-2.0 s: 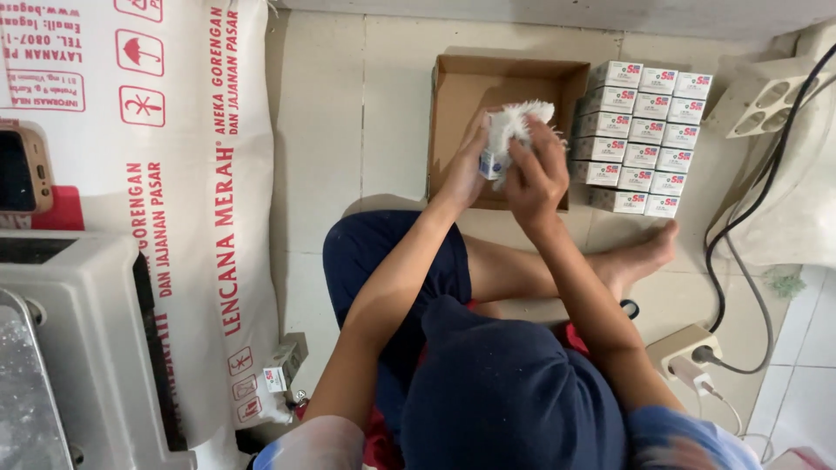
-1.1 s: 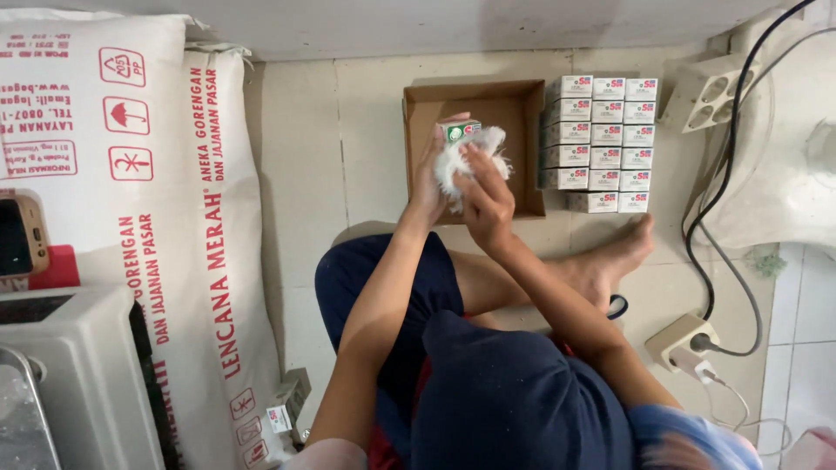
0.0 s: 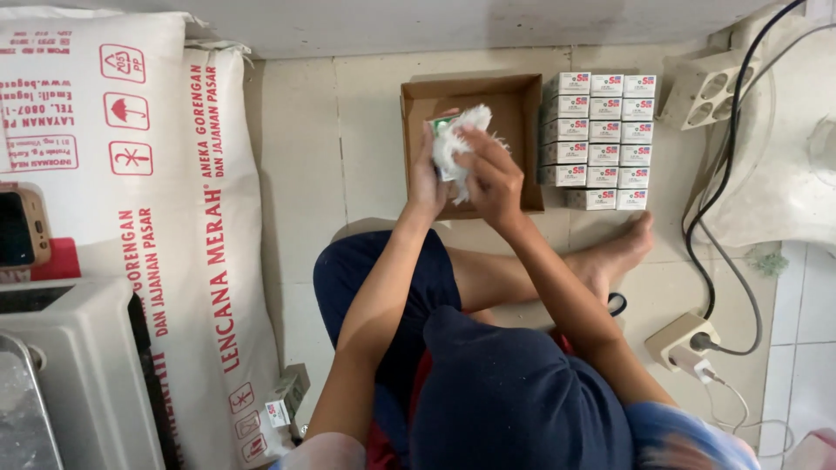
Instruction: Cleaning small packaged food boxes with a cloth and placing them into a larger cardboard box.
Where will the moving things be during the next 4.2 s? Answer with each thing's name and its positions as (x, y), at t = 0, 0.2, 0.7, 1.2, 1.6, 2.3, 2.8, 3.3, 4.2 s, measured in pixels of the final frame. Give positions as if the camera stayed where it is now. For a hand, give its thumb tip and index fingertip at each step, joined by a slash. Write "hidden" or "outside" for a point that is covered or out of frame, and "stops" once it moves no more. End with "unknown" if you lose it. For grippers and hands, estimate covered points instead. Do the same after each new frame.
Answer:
small green and white food box: (447, 146) (461, 172) (452, 173) (448, 134) (453, 143) (455, 136) (451, 136) (452, 136) (455, 148)
fluffy white cloth: (464, 141) (470, 134) (458, 148) (453, 158) (444, 181) (455, 154) (455, 157) (465, 154) (479, 150)
left hand: (427, 114)/(448, 105) (460, 141)/(467, 128) (447, 128)/(462, 117) (421, 125)/(447, 108) (426, 121)/(454, 108) (431, 127)/(461, 114) (421, 126)/(448, 106) (427, 129)/(453, 112) (433, 132)/(459, 114)
right hand: (468, 156)/(455, 159) (470, 148)/(454, 148) (459, 169)/(442, 169) (453, 174)/(442, 178) (458, 189)/(441, 187) (444, 174)/(444, 164) (452, 169)/(447, 176) (463, 160)/(464, 171) (485, 161)/(474, 168)

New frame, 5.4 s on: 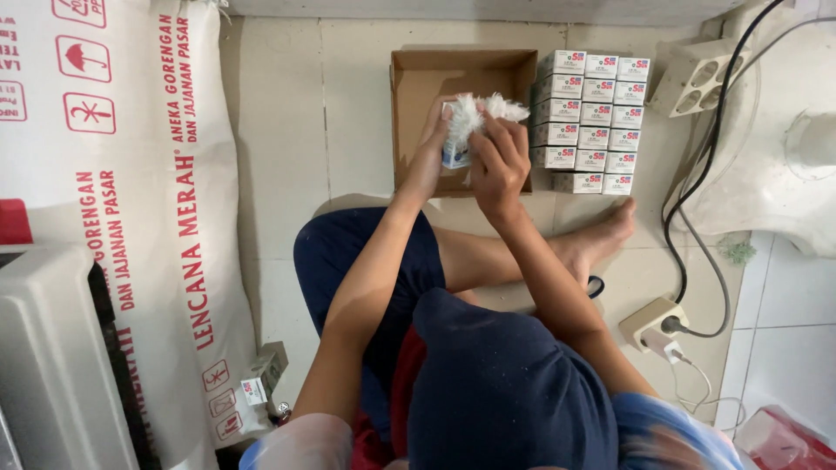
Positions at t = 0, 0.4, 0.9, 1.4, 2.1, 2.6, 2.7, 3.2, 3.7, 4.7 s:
small green and white food box: (455, 144) (453, 143) (450, 129) (457, 115) (444, 132) (443, 135) (448, 133) (446, 119) (439, 112) (445, 130)
fluffy white cloth: (475, 117) (478, 114) (478, 116) (457, 136) (463, 114) (458, 119) (470, 101) (462, 130) (445, 141) (456, 122)
left hand: (447, 109)/(463, 97) (451, 111)/(466, 99) (438, 102)/(460, 88) (437, 103)/(461, 93) (414, 95)/(454, 88) (413, 96)/(456, 90) (435, 86)/(440, 80) (411, 98)/(455, 88) (426, 100)/(437, 89) (434, 84)/(450, 84)
right hand: (478, 131)/(471, 139) (486, 126)/(473, 135) (482, 127)/(474, 139) (449, 149)/(443, 163) (469, 132)/(455, 140) (452, 135)/(443, 145) (484, 119)/(472, 122) (458, 151)/(458, 155) (442, 156)/(437, 169) (468, 129)/(457, 127)

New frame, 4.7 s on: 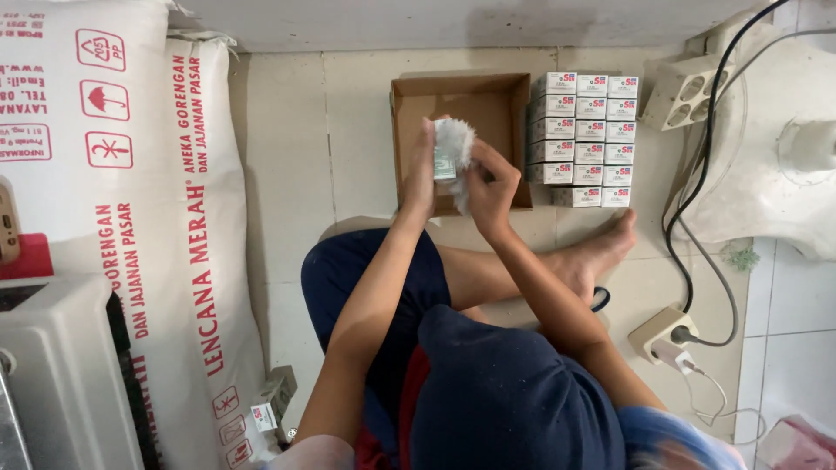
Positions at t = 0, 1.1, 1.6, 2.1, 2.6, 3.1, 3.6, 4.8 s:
small green and white food box: (445, 154) (440, 149) (439, 149) (448, 176) (449, 176) (444, 146) (440, 150) (450, 145)
fluffy white cloth: (456, 146) (453, 149) (442, 165) (460, 144) (457, 143) (451, 157) (441, 167) (448, 159)
left hand: (434, 112)/(449, 110) (409, 126)/(437, 119) (405, 120)/(444, 127) (434, 119)/(454, 124) (441, 137)/(439, 132) (427, 118)/(460, 133) (417, 126)/(442, 128) (430, 120)/(448, 118)
right hand: (468, 152)/(458, 151) (446, 168)/(445, 178) (440, 185)/(439, 195) (463, 160)/(457, 170) (470, 156)/(460, 167) (452, 174)/(448, 189) (440, 182)/(433, 197) (451, 175)/(440, 185)

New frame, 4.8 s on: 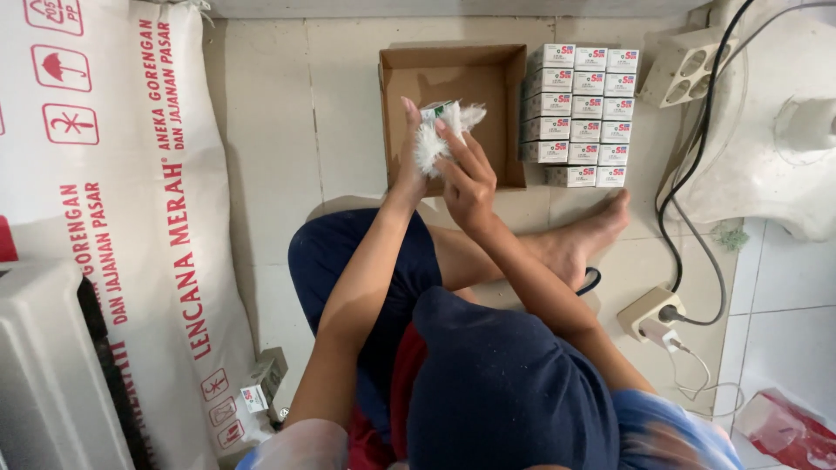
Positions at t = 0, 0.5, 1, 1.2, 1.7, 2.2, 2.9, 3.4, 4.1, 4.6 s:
small green and white food box: (441, 121) (427, 122) (424, 130) (422, 122) (414, 118) (416, 125) (429, 121) (427, 133) (430, 128) (438, 146)
fluffy white cloth: (440, 137) (440, 129) (444, 128) (431, 144) (432, 138) (443, 128) (426, 145) (447, 121) (442, 128) (459, 104)
left hand: (420, 94)/(440, 93) (407, 96)/(418, 81) (395, 96)/(422, 91) (384, 105)/(438, 108) (379, 83)/(446, 84) (374, 87)/(434, 93) (385, 99)/(465, 100) (390, 98)/(437, 103) (413, 98)/(425, 105) (415, 116)/(463, 115)
right hand: (442, 153)/(431, 165) (441, 145)/(431, 155) (458, 141)/(448, 146) (432, 165)/(424, 175) (438, 152)/(429, 163) (452, 148)/(438, 155) (430, 157)/(424, 167) (461, 146)/(446, 149) (439, 151)/(431, 160) (471, 130)/(459, 135)

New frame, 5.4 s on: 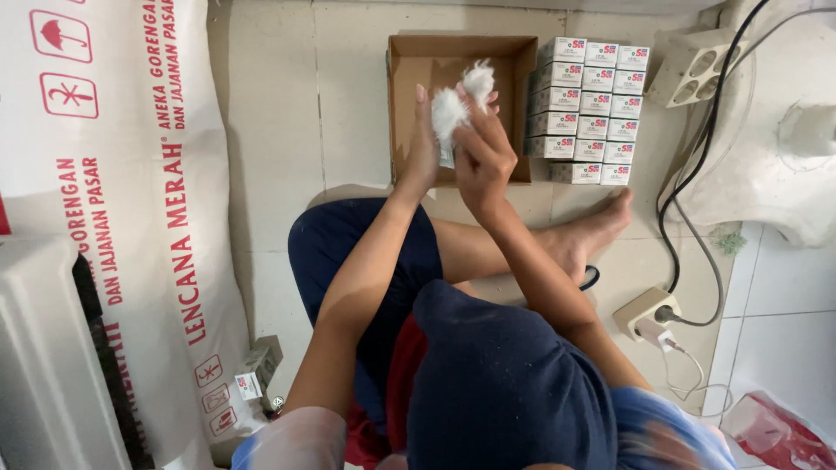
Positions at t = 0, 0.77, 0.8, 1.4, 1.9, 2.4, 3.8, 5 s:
small green and white food box: (447, 144) (440, 136) (442, 137) (441, 110) (440, 110) (434, 107) (435, 103) (429, 102)
fluffy white cloth: (458, 104) (450, 112) (457, 102) (451, 129) (441, 134) (436, 125) (455, 123) (444, 150)
left hand: (419, 90)/(472, 91) (416, 86)/(466, 96) (419, 86)/(473, 91) (410, 82)/(448, 101) (412, 81)/(462, 91) (406, 83)/(471, 82) (405, 76)/(454, 70) (409, 82)/(421, 86)
right hand: (467, 128)/(457, 142) (459, 138)/(447, 147) (467, 131)/(456, 142) (454, 153)/(448, 157) (451, 153)/(443, 165) (449, 151)/(433, 152) (449, 142)/(447, 156) (448, 165)/(448, 182)

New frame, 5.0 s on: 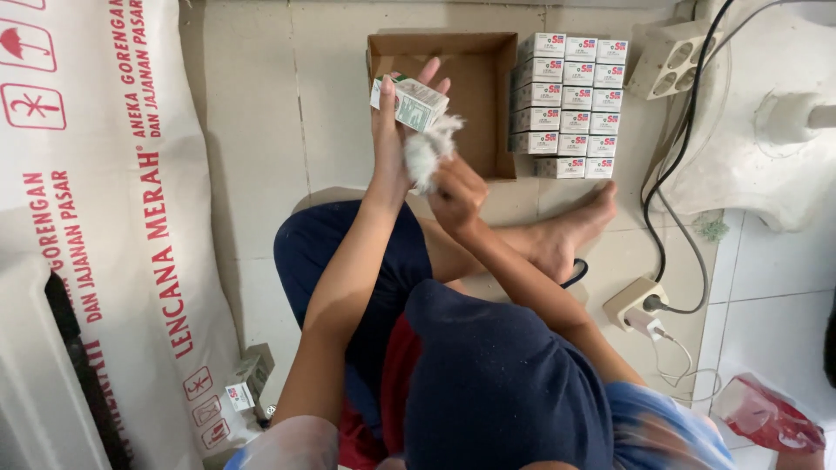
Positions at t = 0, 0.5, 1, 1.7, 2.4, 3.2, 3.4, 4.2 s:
small green and white food box: (410, 103) (410, 112) (422, 112) (419, 123) (433, 146) (430, 150) (444, 130) (448, 143)
fluffy white cloth: (428, 150) (419, 143) (419, 137) (408, 163) (448, 102) (439, 116) (425, 143) (426, 164)
left hand: (389, 83)/(402, 86) (380, 78)/(409, 86) (403, 77)/(426, 98) (404, 79)/(424, 102) (435, 96)/(451, 89) (436, 98)/(453, 98) (429, 101)/(442, 95) (437, 106)/(440, 101)
right hand: (433, 165)/(434, 182) (419, 170)/(416, 175) (431, 170)/(419, 167) (418, 179)/(410, 182) (471, 119)/(450, 128) (444, 134)/(440, 147) (429, 165)/(425, 171) (443, 175)/(431, 185)

